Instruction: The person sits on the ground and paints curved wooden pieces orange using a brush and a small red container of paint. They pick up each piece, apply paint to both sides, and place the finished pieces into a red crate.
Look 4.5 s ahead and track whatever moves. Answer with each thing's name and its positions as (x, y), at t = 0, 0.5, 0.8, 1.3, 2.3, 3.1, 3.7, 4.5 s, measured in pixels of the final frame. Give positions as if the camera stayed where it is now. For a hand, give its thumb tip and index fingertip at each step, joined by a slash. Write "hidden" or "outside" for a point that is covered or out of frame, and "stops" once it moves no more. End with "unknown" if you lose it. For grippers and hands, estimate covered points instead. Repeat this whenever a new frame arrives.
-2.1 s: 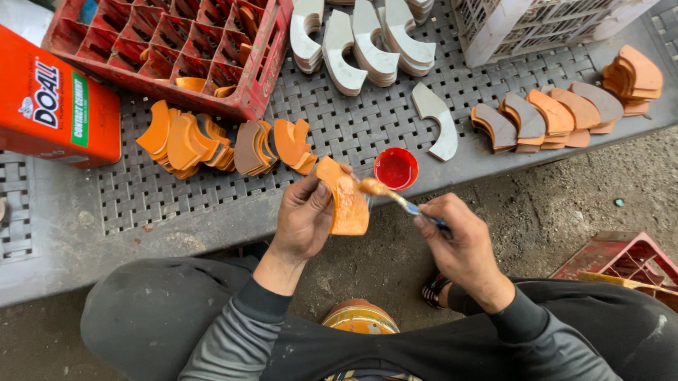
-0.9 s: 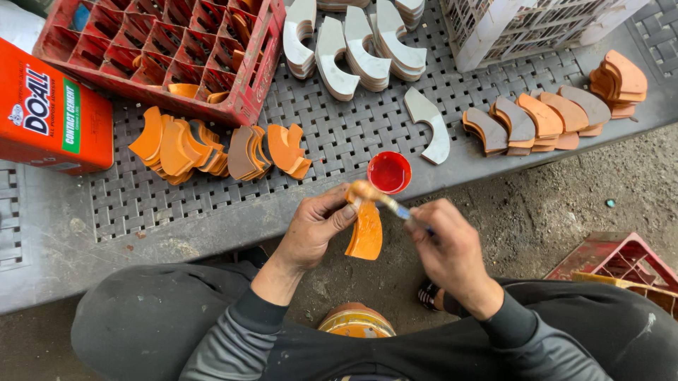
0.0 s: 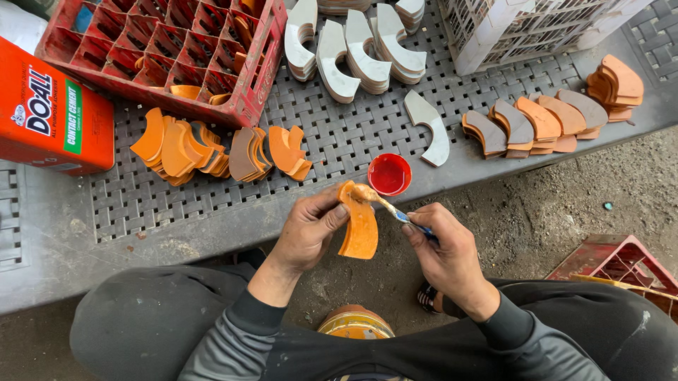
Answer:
blue and white toothbrush: (394, 212) (379, 242) (395, 221) (397, 206) (388, 234) (378, 233) (408, 206) (392, 202)
curved orange piece: (360, 222) (329, 196) (337, 211) (359, 228) (332, 197) (321, 188) (313, 188) outside
left hand: (344, 210)/(360, 192) (307, 185)/(330, 172) (317, 196)/(336, 180) (348, 216)/(368, 208) (311, 187)/(325, 165) (295, 180)/(310, 163) (289, 178)/(300, 158) outside
right hand: (405, 228)/(413, 220) (401, 259)/(404, 246) (408, 238)/(416, 228) (407, 224)/(416, 217) (400, 248)/(406, 238) (397, 250)/(401, 240) (417, 225)/(424, 220) (404, 220)/(412, 212)

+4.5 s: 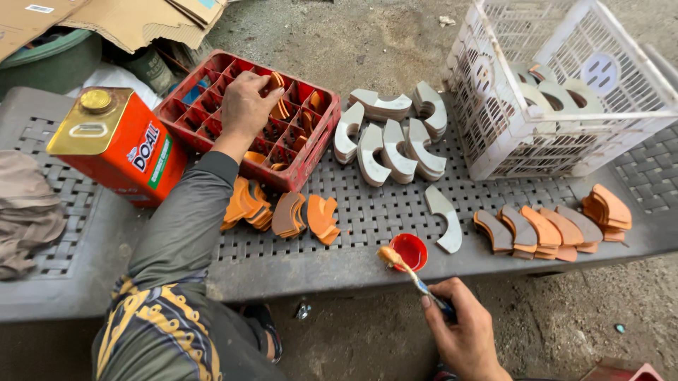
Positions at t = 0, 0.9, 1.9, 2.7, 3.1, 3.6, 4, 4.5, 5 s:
blue and white toothbrush: (416, 280) (406, 271) stops
curved orange piece: (279, 95) (291, 98) (292, 103) (289, 105) (287, 104) (286, 107) (286, 108) (286, 109) hidden
left hand: (281, 91)/(268, 78) (291, 109)/(285, 91) (292, 109)/(294, 92) (291, 108)/(291, 92) (289, 110)/(282, 94) (287, 110)/(278, 97) (287, 113)/(281, 97) stops
right hand: (426, 299)/(434, 293) (416, 287)/(421, 280) stops

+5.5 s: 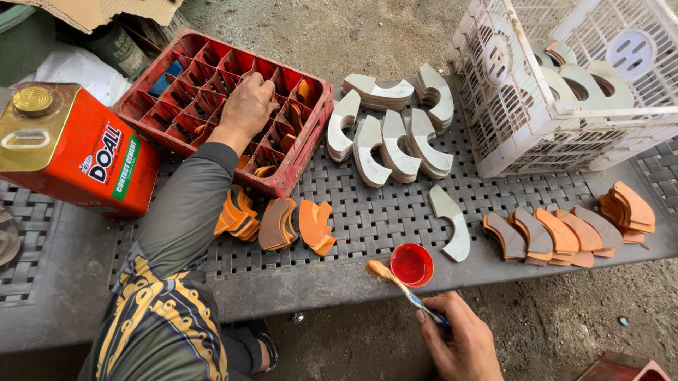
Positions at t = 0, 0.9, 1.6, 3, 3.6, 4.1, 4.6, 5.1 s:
blue and white toothbrush: (408, 293) (463, 265) (526, 265) (520, 274) (503, 277) (474, 290) (508, 308) (498, 308)
curved orange piece: hidden hidden hidden (333, 212) (357, 278) (369, 320) (335, 332) (336, 350)
curved orange piece: hidden hidden hidden hidden (389, 281) (382, 307) (340, 355) (350, 350)
left hand: (275, 105)/(268, 95) (316, 195)/(305, 156) outside/(342, 365) (327, 214)/(314, 197) (365, 277)/(363, 266) (375, 327)/(374, 333) (343, 344)/(331, 338) (343, 359)/(333, 357)
right hand: (420, 315)/(428, 303) (476, 297)/(479, 287) (519, 297)/(514, 272) (519, 302)/(518, 284) (507, 303)/(507, 289) (468, 309)/(464, 307) (497, 319)/(487, 316) (492, 320)/(485, 317)

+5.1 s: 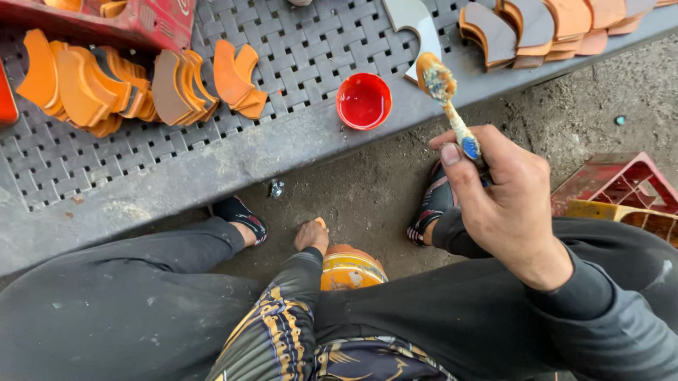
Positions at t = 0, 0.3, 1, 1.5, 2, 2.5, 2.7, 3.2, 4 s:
blue and white toothbrush: (458, 124) (460, 129) (357, 188) (361, 168) (352, 153) (337, 149) (354, 111) (361, 130) (353, 137)
curved orange piece: (320, 222) (334, 211) (313, 207) (324, 228) (310, 195) (311, 171) (318, 179) (295, 162) (334, 181)
curved orange piece: (326, 219) (328, 214) (334, 193) (345, 173) (320, 177) (335, 204) (339, 178) (335, 183) (338, 175)
left hand: (329, 228)/(319, 228) (342, 217)/(333, 215) (334, 196)/(345, 189) (320, 234)/(322, 206) (322, 204)/(318, 201) (298, 122)/(354, 135) (318, 127)/(368, 147) (278, 122)/(310, 136) (330, 148)/(346, 160)
right hand: (448, 144)/(439, 142) (442, 155)/(441, 146) (346, 220)/(356, 209) (355, 183)/(358, 187) (358, 185)/(368, 184) (356, 193)/(358, 161) (361, 154)/(360, 131) (368, 166)/(373, 152) (357, 167)/(352, 153)

